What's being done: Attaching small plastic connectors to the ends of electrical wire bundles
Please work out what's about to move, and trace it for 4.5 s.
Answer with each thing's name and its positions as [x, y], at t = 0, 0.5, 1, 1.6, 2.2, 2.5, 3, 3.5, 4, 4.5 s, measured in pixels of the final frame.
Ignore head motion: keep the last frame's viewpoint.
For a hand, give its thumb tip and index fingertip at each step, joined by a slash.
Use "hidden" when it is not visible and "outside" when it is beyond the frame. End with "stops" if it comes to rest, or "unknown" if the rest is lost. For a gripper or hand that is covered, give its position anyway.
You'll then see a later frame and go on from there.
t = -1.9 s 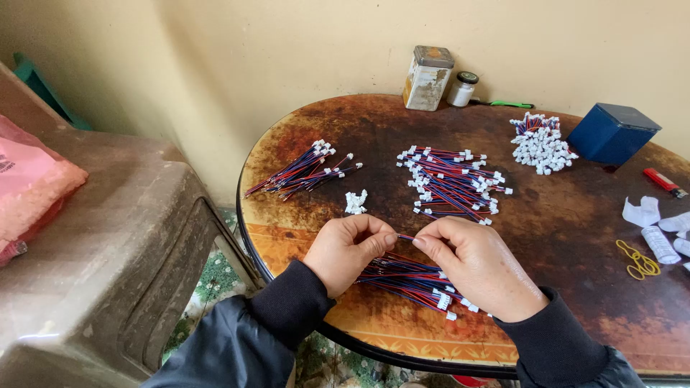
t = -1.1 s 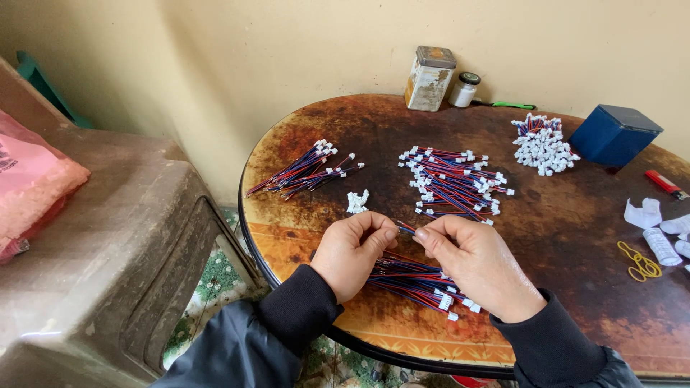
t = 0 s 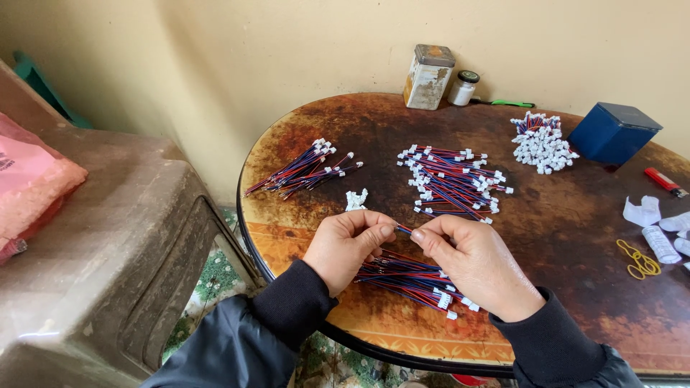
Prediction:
left hand: [390, 226]/[392, 228] [391, 225]/[393, 234] [383, 221]/[389, 229] [383, 218]/[391, 229] [388, 229]/[391, 244] [369, 217]/[371, 226] [391, 232]/[389, 237] [389, 227]/[390, 233] [387, 229]/[393, 233] [346, 197]/[352, 193]
right hand: [421, 235]/[417, 244] [420, 233]/[416, 244] [411, 233]/[403, 233] [416, 236]/[412, 246] [412, 245]/[409, 250] [413, 243]/[412, 249] [412, 245]/[409, 250] [415, 240]/[410, 250] stops

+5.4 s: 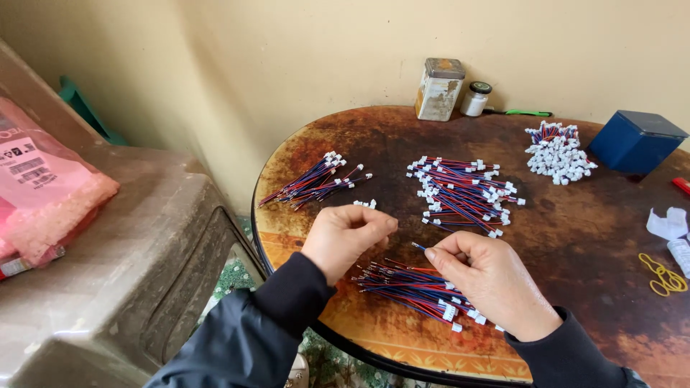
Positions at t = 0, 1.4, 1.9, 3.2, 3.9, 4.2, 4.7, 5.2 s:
red, blue and black wire bundle: [422, 248] [412, 257] [410, 260] [412, 252] stops
left hand: [392, 223]/[393, 228] [397, 251]/[410, 248] [401, 255]/[410, 255] [402, 251]/[399, 258] [399, 247]/[398, 252] [400, 248]/[401, 251] [388, 244]/[400, 235] [393, 249]/[405, 242]
right hand: [428, 253]/[441, 274] [421, 264]/[427, 279] [419, 267]/[424, 280] [421, 259]/[421, 271] [419, 253]/[422, 269] [418, 255]/[420, 269] stops

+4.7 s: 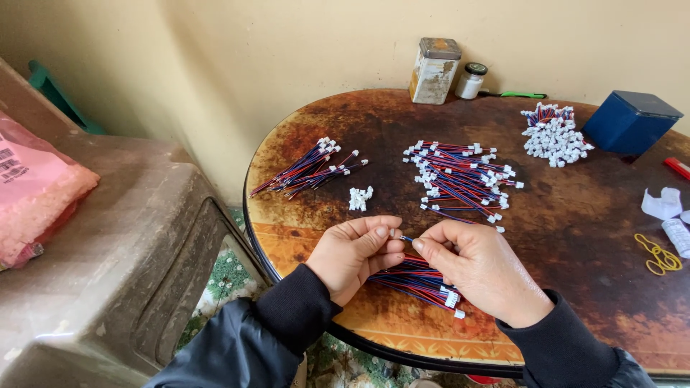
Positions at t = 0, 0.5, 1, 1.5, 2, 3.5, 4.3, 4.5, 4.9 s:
small white plastic connector: [394, 233] [399, 240] [399, 241] [401, 248] hidden [402, 246] stops
left hand: [387, 232]/[398, 223] [392, 237]/[404, 230] [392, 237]/[399, 230] [397, 240]/[403, 240] [403, 243]/[408, 243] [395, 240]/[401, 237] stops

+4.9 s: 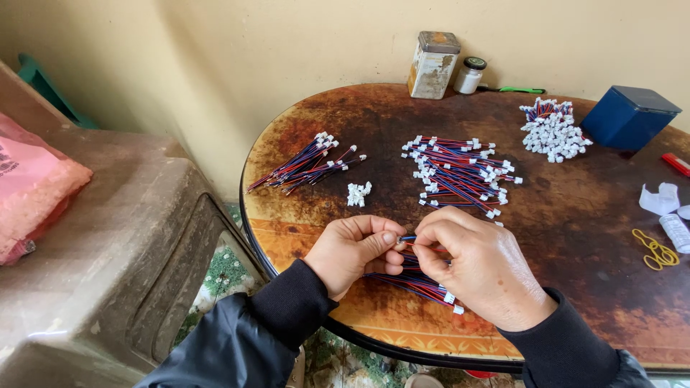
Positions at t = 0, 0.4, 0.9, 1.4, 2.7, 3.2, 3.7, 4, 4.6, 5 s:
red, blue and black wire bundle: hidden hidden hidden hidden [426, 246] [426, 242] [425, 227] [412, 241] [415, 235] [416, 227]
left hand: [394, 236]/[401, 234] [397, 237]/[403, 232] [391, 230]/[398, 225] [398, 234]/[404, 230] [411, 251]/[406, 225] [422, 240]/[423, 246] [382, 228]/[382, 236] [402, 237]/[410, 243] [398, 230]/[400, 235] [399, 227]/[403, 236]
right hand: [424, 245]/[426, 249] [424, 243]/[428, 249] [414, 239]/[417, 245] [419, 238]/[425, 248] [446, 244]/[457, 258] [432, 243]/[436, 253] [468, 222]/[466, 225] [422, 243]/[417, 245] [428, 239]/[425, 246] [431, 232]/[423, 229]

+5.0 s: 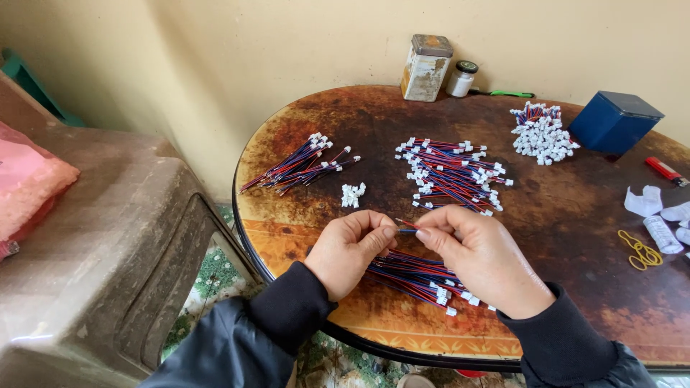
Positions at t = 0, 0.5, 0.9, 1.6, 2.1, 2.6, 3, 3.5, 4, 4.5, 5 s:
small white plastic connector: hidden hidden hidden hidden hidden hidden hidden [355, 211] [371, 219] [389, 229] [396, 234]
left hand: [393, 227]/[397, 236] [389, 224]/[392, 232] [389, 223]/[392, 227] [392, 224]/[397, 233] [394, 225]/[397, 233] [367, 197]/[367, 203] [350, 207]/[354, 207] [356, 220]/[354, 206] [374, 219]/[375, 219] [387, 226]/[395, 221] [392, 232]/[397, 229]
right hand: [424, 233]/[416, 230] [415, 236]/[412, 238] [419, 236]/[417, 240] [419, 237]/[414, 243] [418, 238]/[415, 244] [420, 238]/[416, 241] [432, 241]/[427, 243] [431, 244]/[427, 248] [424, 243]/[424, 257] [422, 244]/[421, 254] [419, 246]/[416, 251]

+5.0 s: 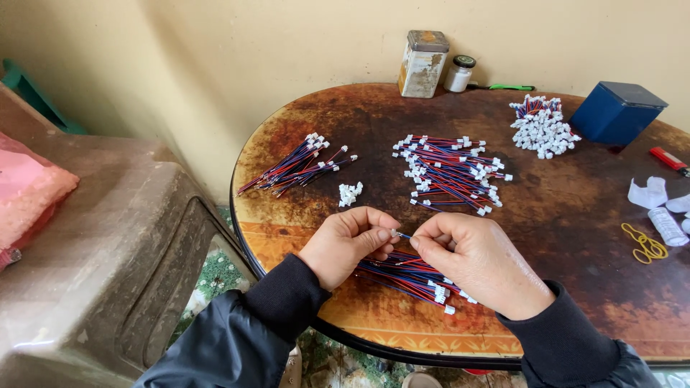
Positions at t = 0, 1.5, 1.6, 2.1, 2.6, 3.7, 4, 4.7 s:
right hand: [416, 244]/[414, 249] [416, 245]/[417, 250] [417, 245]/[416, 250] [415, 244]/[415, 248] [416, 242]/[416, 247] [414, 238]/[409, 231] [414, 233]/[412, 235] [411, 235]/[408, 239]

